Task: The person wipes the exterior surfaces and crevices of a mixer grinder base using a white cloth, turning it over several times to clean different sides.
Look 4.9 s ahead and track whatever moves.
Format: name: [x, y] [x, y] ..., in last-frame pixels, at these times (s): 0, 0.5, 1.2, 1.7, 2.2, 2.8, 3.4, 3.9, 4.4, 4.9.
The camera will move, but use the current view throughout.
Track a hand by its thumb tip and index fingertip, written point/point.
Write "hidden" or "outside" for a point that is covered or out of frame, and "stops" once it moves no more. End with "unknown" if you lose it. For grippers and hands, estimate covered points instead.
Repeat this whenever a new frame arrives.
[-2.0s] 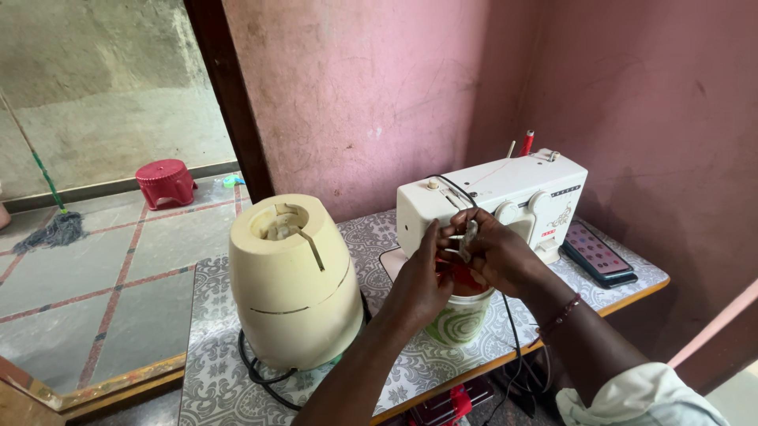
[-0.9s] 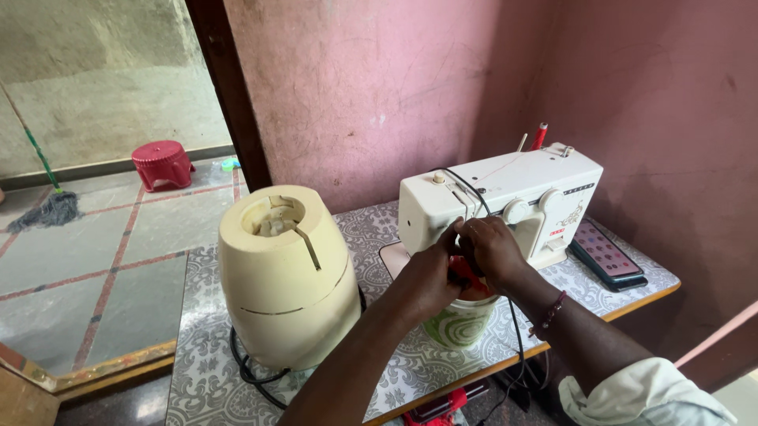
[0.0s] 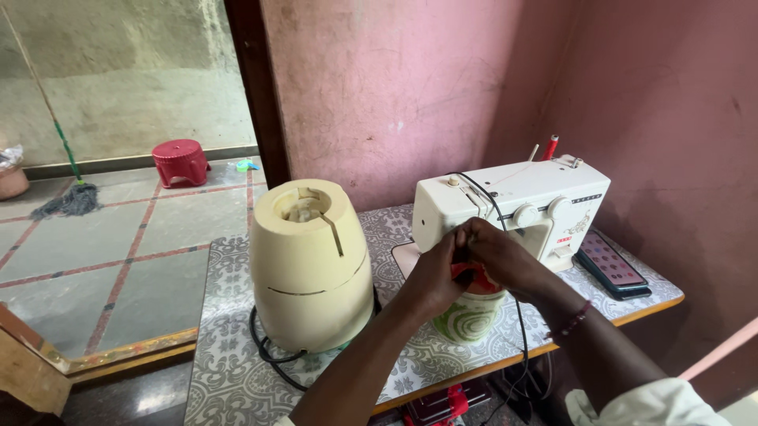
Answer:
white cloth: [471, 244] [473, 245] [407, 276] [382, 298] [376, 315] [331, 304] [321, 211] [335, 242] [322, 227] [333, 287]
left hand: [474, 276]/[467, 232] [472, 273]/[472, 241] [384, 300]/[380, 299] [359, 293]/[367, 299] [368, 307]/[367, 283] [268, 292]/[284, 266] [305, 251]/[324, 220] [314, 290]/[325, 258] [317, 247]/[311, 208] [322, 318]/[314, 285]
right hand: [469, 246]/[461, 246] [474, 259]/[478, 247] [426, 253]/[423, 245] [397, 273]/[390, 259] [396, 315]/[386, 284] [395, 268]/[394, 263] [336, 220]/[333, 188] [347, 265]/[352, 240] [334, 220]/[327, 186] [330, 306]/[357, 255]

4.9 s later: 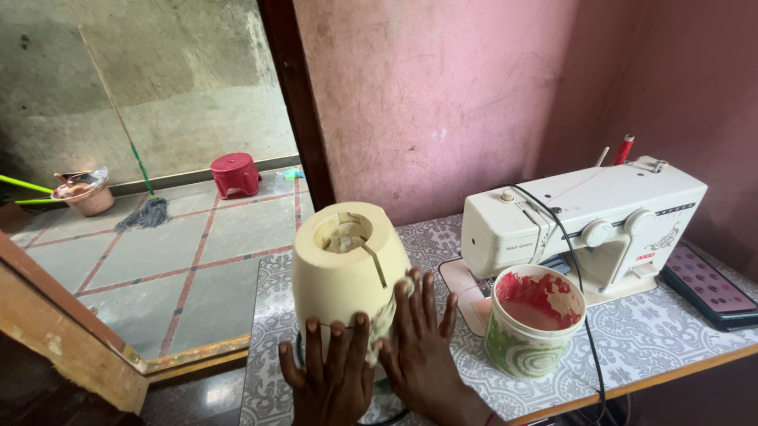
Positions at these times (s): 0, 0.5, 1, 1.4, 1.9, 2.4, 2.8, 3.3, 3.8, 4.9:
white cloth: [381, 319] [348, 276] [349, 333] [328, 274] [349, 336] [359, 347] [375, 280] [370, 304] [337, 257] [355, 250]
left hand: [369, 352]/[361, 318] [343, 315]/[343, 293] [376, 383]/[338, 334] [329, 312]/[310, 270] [357, 373]/[338, 330] [339, 368]/[337, 335] [349, 303]/[356, 282] [360, 337]/[361, 317] [326, 262]/[322, 246] [350, 273]/[355, 250]
right hand: [379, 340]/[406, 285] [353, 288]/[364, 228] [357, 349]/[347, 300] [343, 312]/[338, 254] [368, 375]/[358, 329] [401, 358]/[373, 339] [391, 267]/[385, 256] [388, 314]/[381, 297] [351, 249]/[345, 242] [378, 265]/[373, 248]

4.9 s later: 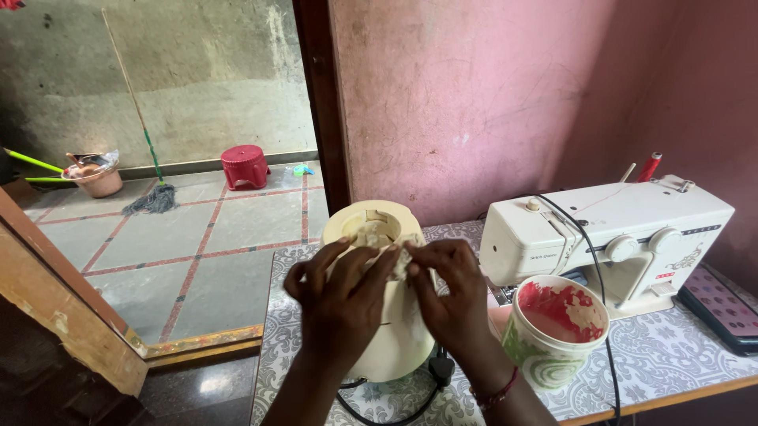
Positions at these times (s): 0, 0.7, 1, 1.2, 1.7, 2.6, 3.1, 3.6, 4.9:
white cloth: [391, 250] [386, 285] [371, 306] [380, 342] [359, 326] [362, 340] [381, 291] [405, 354] [397, 359]
left hand: [385, 273]/[393, 250] [370, 300]/[368, 283] [364, 322]/[366, 313] [366, 354]/[372, 343] [350, 342]/[356, 327] [348, 351]/[348, 327] [358, 310]/[363, 295] [378, 377]/[390, 358] [380, 394]/[390, 374]
right hand: [412, 267]/[409, 249] [397, 282]/[402, 265] [402, 319]/[383, 303] [409, 350]/[390, 335] [386, 355]/[364, 329] [380, 353]/[375, 334] [413, 296]/[402, 278] [428, 350]/[419, 338] [426, 379]/[407, 361]

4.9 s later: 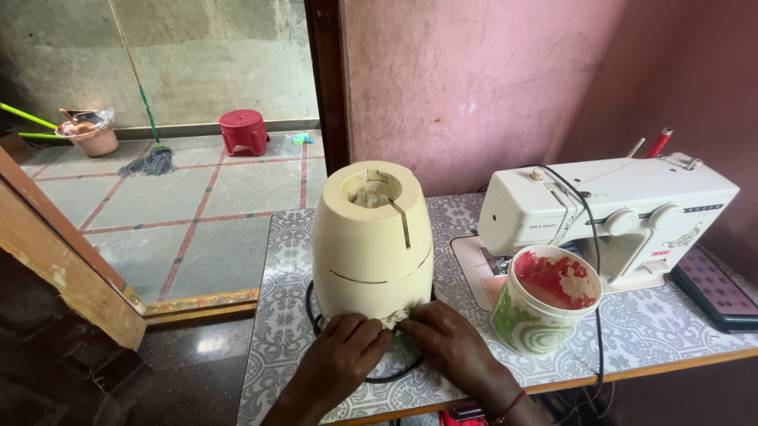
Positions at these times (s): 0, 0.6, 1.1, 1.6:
white cloth: [394, 319] [353, 309] [351, 268] [365, 323]
left hand: [377, 351]/[387, 333] [342, 326]/[344, 314] [329, 274]/[332, 261] [350, 327]/[350, 315]
right hand: [421, 340]/[404, 322] [380, 331]/[360, 307] [380, 289]/[360, 265] [397, 327]/[373, 309]

